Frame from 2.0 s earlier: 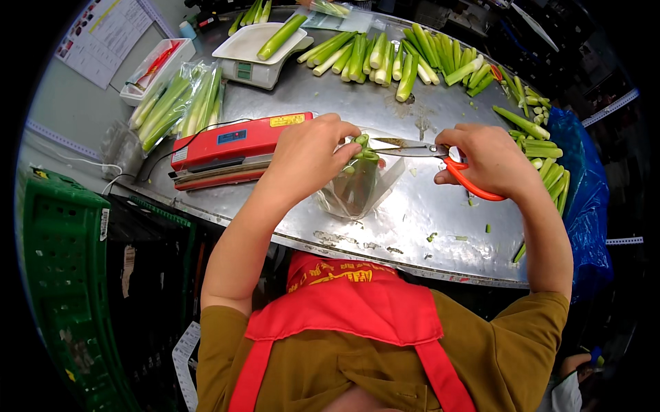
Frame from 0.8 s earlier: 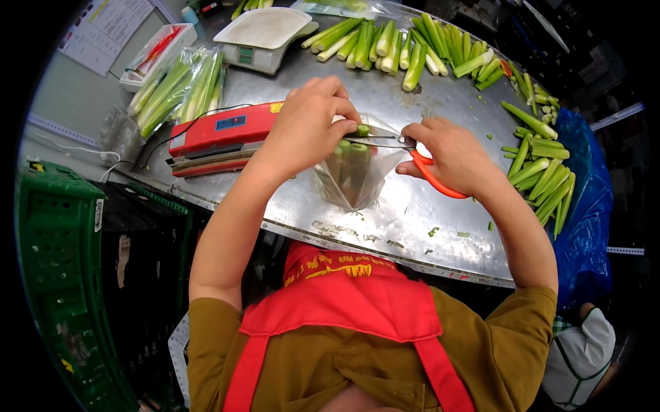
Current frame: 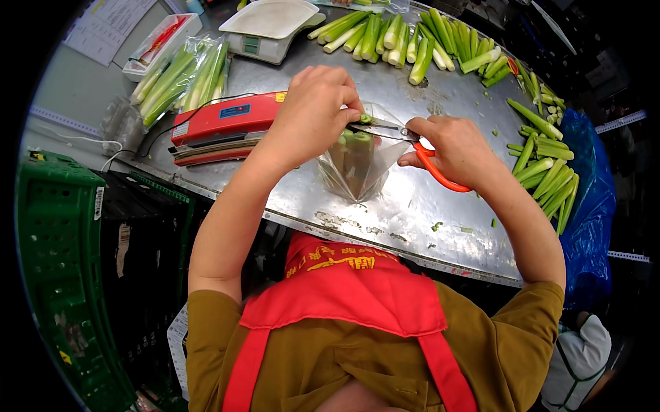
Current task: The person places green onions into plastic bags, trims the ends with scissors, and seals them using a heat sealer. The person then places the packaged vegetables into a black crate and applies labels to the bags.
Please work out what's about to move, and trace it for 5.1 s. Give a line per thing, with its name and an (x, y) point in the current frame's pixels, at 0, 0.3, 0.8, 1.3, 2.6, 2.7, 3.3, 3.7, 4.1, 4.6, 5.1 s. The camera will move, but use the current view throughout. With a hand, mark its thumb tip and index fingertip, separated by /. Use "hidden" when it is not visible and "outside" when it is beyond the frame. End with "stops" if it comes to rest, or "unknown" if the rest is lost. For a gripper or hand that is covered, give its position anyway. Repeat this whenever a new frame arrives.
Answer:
orange and yellow scissors: (415, 137) (412, 136) (425, 134) (430, 140) (421, 146) (422, 146) (425, 146) (423, 146) stops
left hand: (354, 112)/(352, 109) (357, 115)/(355, 112) (348, 106)/(348, 100) (326, 121)/(344, 105) (331, 115)/(338, 102) (332, 116)/(340, 105) (344, 124)/(347, 120) (353, 124)/(351, 123) (355, 128)/(356, 123) (362, 127)/(360, 123) (361, 127)/(360, 125)
right hand: (404, 162)/(419, 136) (400, 162)/(417, 133) (420, 162)/(436, 130) (428, 173)/(438, 132) (415, 172)/(421, 133) (416, 172)/(427, 138) (420, 174)/(431, 141) (417, 174)/(428, 138) (414, 172)/(426, 140) (415, 170)/(428, 141) (413, 170)/(434, 143)

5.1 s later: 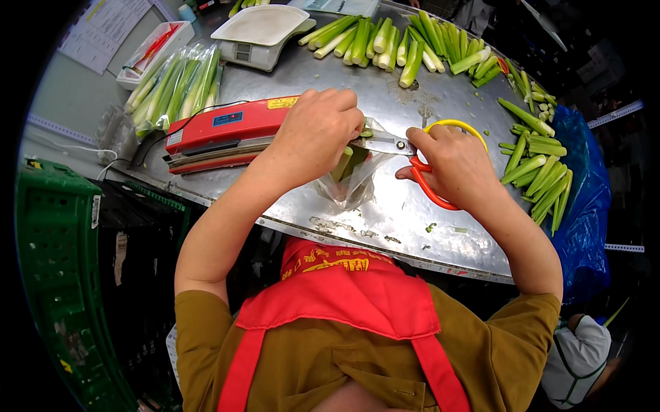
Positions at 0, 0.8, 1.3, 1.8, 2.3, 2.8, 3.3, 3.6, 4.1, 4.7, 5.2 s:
orange and yellow scissors: (409, 147) (455, 146) (443, 196) stops
clear plastic bag of green onions: (349, 168) (345, 161) (347, 157) (353, 156) (355, 156) (352, 159) (349, 159) (353, 156) (353, 159) (355, 161) (364, 146)
small green onion trimming: hidden (323, 115) (333, 110) (261, 93) hidden hidden hidden hidden hidden hidden hidden
left hand: (352, 132)/(350, 130) (336, 118)/(334, 116) (335, 111)/(335, 110) (260, 91)/(267, 87) (309, 167)/(301, 144) (310, 119)/(330, 124) (307, 116)/(326, 120) (314, 115)/(331, 118) (320, 146)/(334, 130) (317, 146)/(335, 138) (306, 135)/(325, 140)
right hand: (404, 172)/(424, 145) (449, 166)/(459, 130) (441, 195)/(449, 166) (408, 166)/(403, 166) (417, 166)/(412, 166) (408, 148)/(399, 138) (410, 147)/(398, 134) (413, 141)/(398, 133) (411, 143)/(396, 133) (401, 177)/(395, 160) (439, 152)/(418, 143)

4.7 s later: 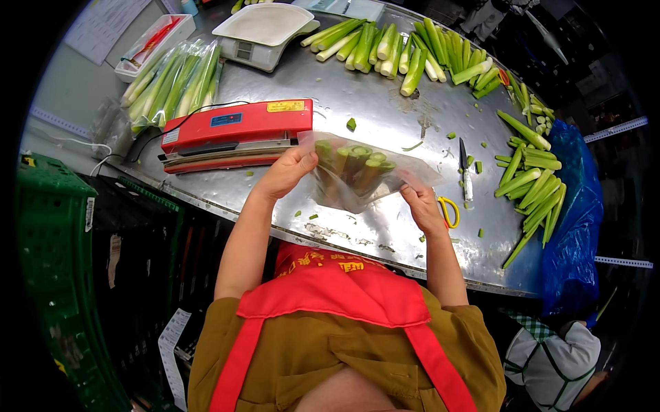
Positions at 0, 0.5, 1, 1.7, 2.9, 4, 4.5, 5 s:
clear plastic bag of green onions: (354, 171) (365, 159) (299, 175) (246, 228) (243, 216) (237, 217) stops
left hand: (318, 156)/(335, 147) (308, 145)/(326, 150) (226, 159)/(258, 145) (208, 204)/(226, 203) (187, 276)/(198, 259) (223, 267)/(234, 251) stops
right hand: (398, 189)/(393, 171) (438, 168)/(418, 157) (398, 148)/(358, 124) (279, 190)/(261, 198) (276, 176)/(258, 182) (270, 138)/(276, 153) (211, 128)/(205, 118) (215, 137)/(206, 123)

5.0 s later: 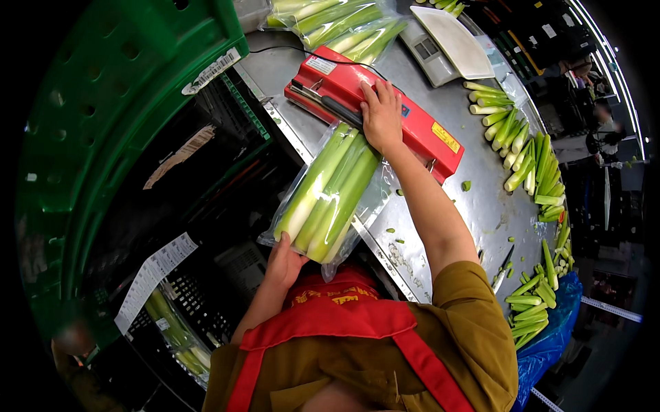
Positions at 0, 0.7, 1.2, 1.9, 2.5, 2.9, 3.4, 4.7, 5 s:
clear plastic bag of green onions: (327, 193) (330, 196) (330, 197) (292, 238) (233, 311) (212, 376) (139, 385) (147, 326) (142, 366)
red heat sealer: (375, 115) (378, 110) (376, 113) (384, 125) (384, 125) hidden hidden hidden hidden
left hand: (284, 231)/(299, 219) (282, 236)/(302, 230) (292, 239)/(308, 232) (255, 300)/(258, 273) (216, 356)/(224, 317) (205, 384)/(202, 358) outside outside (206, 406)/(201, 402)
right hand: (364, 103)/(366, 84) (351, 111)/(362, 86) (354, 111)/(365, 86) (318, 154)/(324, 158) (192, 273)/(220, 267) (153, 383)/(128, 354) unknown

